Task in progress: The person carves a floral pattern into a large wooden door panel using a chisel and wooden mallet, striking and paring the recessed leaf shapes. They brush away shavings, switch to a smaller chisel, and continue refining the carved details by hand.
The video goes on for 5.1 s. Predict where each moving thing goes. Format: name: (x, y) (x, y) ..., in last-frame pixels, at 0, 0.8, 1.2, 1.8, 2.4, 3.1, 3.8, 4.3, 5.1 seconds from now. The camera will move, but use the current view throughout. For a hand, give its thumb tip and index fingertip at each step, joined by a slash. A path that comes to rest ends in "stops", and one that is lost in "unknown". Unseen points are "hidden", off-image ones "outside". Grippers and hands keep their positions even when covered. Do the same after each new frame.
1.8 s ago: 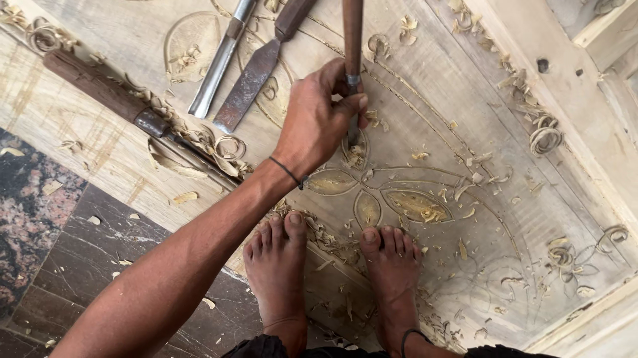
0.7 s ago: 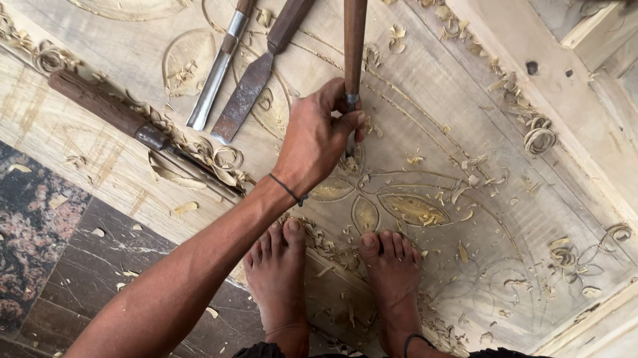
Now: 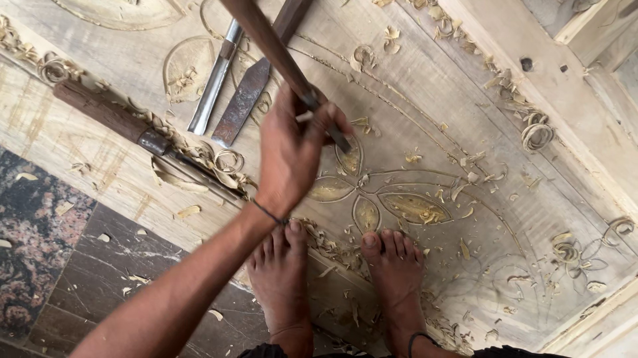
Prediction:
narrow flat chisel with wooden handle: (301, 89) (328, 131) (294, 81) (344, 67) (346, 78) (349, 85) (292, 41) outside (200, 22)
wooden block mallet: hidden (382, 11) (462, 7) hidden hidden hidden (484, 25) (490, 63) (455, 22)
left hand: (332, 104)/(324, 107) (359, 158)/(357, 158) (333, 100)/(332, 99) (355, 83)/(348, 84) (360, 97)/(353, 92) (360, 105)/(353, 107) (319, 71)/(318, 80) (221, 54)/(211, 31) (322, 276)/(314, 257)
right hand: (368, 244)/(380, 234) (369, 242)/(388, 231) (371, 237)/(390, 227) (371, 237)/(391, 228) (378, 242)/(388, 244) (371, 247)/(380, 231) (466, 67)/outside (462, 24)/outside (445, 52)/outside

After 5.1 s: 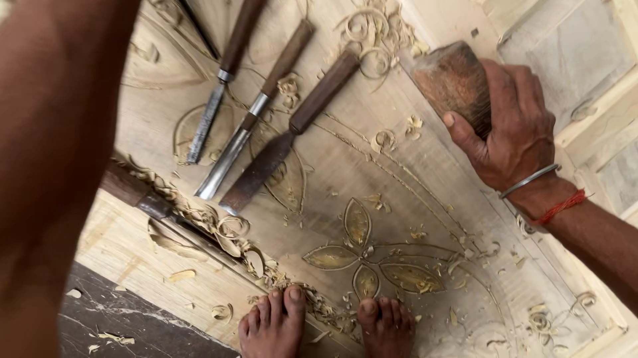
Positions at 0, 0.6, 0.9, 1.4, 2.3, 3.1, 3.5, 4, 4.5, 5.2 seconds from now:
wooden block mallet: (455, 87) (450, 89) (446, 87) (442, 74) (476, 143) stops
shiny steel gouge with wooden handle: (252, 116) (252, 116) (252, 116) (252, 116) (547, 231) (478, 318) (474, 312) (475, 316) (469, 310) (453, 290)
left hand: (294, 305)/(288, 285) (288, 313)/(289, 278) (286, 309)/(276, 291) (235, 97)/(227, 81) (395, 299)/(425, 289) (298, 264)/(308, 243) (295, 273)/(305, 254) (292, 279)/(305, 257) (289, 275)/(301, 255) (297, 294)/(308, 275)
right hand: (443, 113)/(480, 63) (448, 119)/(484, 72) (446, 115)/(479, 71) (431, 101)/(467, 58) (518, 233)/(500, 220) (476, 334)/(466, 293) (483, 334)/(473, 297) (485, 336)/(472, 298) (481, 335)/(464, 295) (468, 307)/(456, 272)

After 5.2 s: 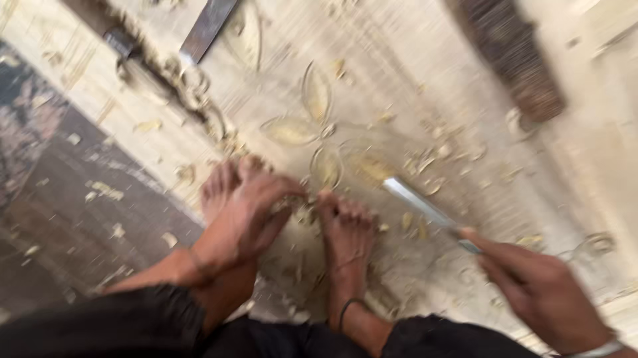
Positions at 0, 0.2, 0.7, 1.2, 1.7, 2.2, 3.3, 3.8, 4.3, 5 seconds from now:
shiny steel gouge with wooden handle: (458, 235) (473, 238) (476, 253) (480, 272) (432, 246) (417, 234) (433, 212) (442, 214) (422, 198) (431, 212)
left hand: (292, 215)/(304, 198) (317, 237)/(329, 222) (378, 256)/(399, 235) (430, 290)/(463, 265) (398, 198)/(407, 216) (389, 194)/(399, 210) (394, 175)/(405, 189) (390, 169)/(404, 194) (373, 157)/(396, 183) (383, 169)/(397, 187)
right hand: (481, 271)/(475, 235) (486, 264)/(476, 230) (497, 288)/(493, 252) (503, 311)/(498, 278) (458, 292)/(440, 247) (450, 272)/(442, 238) (462, 242)/(451, 214) (462, 242)/(457, 212) (451, 229)/(441, 203) (461, 245)/(453, 222)

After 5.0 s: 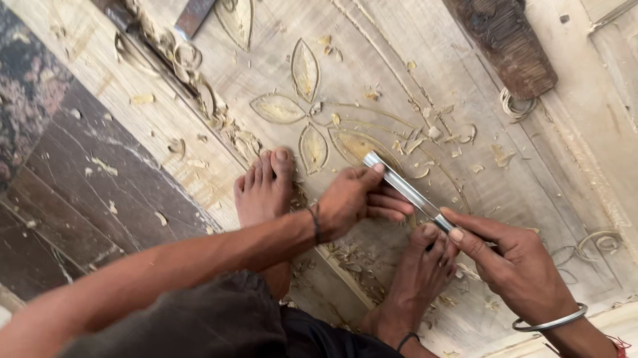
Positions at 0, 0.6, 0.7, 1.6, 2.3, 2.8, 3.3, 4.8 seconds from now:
shiny steel gouge with wooden handle: (432, 213) (431, 210) (432, 217) (419, 210) (428, 212) (415, 197) (438, 216) (416, 211)
left hand: (383, 165)/(397, 185) (380, 164)/(396, 185) (382, 167)/(394, 188) (373, 163)/(389, 187) (369, 160)/(382, 181) (362, 155)/(377, 178) (375, 169)/(386, 190) (371, 169)/(385, 190)
right hand: (461, 245)/(454, 223) (462, 240)/(446, 222) (459, 237)/(447, 222) (454, 238)/(444, 219) (447, 226)/(435, 208) (442, 215)/(433, 204) (456, 227)/(446, 212) (441, 245)/(437, 219)

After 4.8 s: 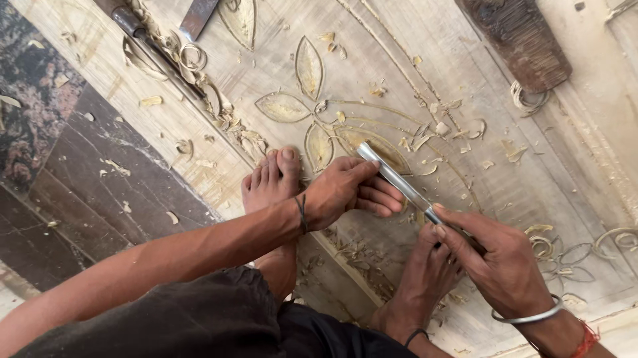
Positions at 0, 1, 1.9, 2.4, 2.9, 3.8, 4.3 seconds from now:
shiny steel gouge with wooden handle: (424, 206) (433, 213) (427, 190) (440, 206) (417, 182) (438, 208) (426, 176)
left hand: (378, 164)/(392, 185) (379, 162)/(390, 183) (378, 154)/(394, 177) (379, 157)/(394, 184) (368, 143)/(384, 169) (383, 158)/(395, 181) (351, 137)/(353, 126)
right hand: (450, 240)/(446, 213) (447, 236)/(442, 210) (456, 221)/(447, 199) (458, 217)/(446, 202) (456, 207)/(439, 195) (459, 218)/(450, 210) (460, 198)/(442, 182)

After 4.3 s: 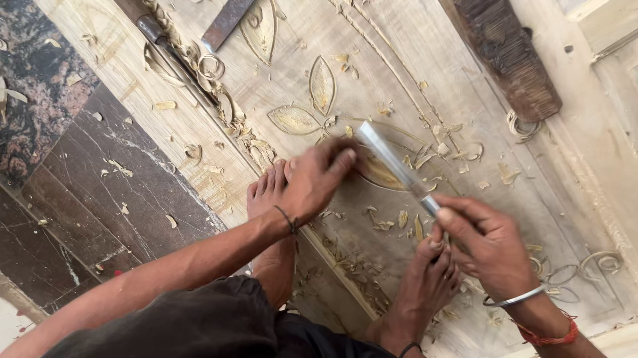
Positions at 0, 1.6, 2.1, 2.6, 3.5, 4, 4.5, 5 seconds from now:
shiny steel gouge with wooden handle: (422, 194) (439, 264) (377, 268) (368, 265) (372, 256) stops
left hand: (351, 153)/(354, 143) (400, 224)/(430, 242) (372, 230)/(396, 241) (367, 225)/(390, 232) (371, 221)/(391, 229) (373, 218)/(392, 228) (374, 215)/(392, 227) (376, 211)/(391, 223)
right hand: (453, 217)/(436, 201) (475, 296)/(461, 282) (384, 292)/(377, 271) (376, 287)/(367, 284) (375, 284)/(363, 273) (377, 286)/(369, 270) (376, 278)/(362, 270) (379, 272)/(362, 262)

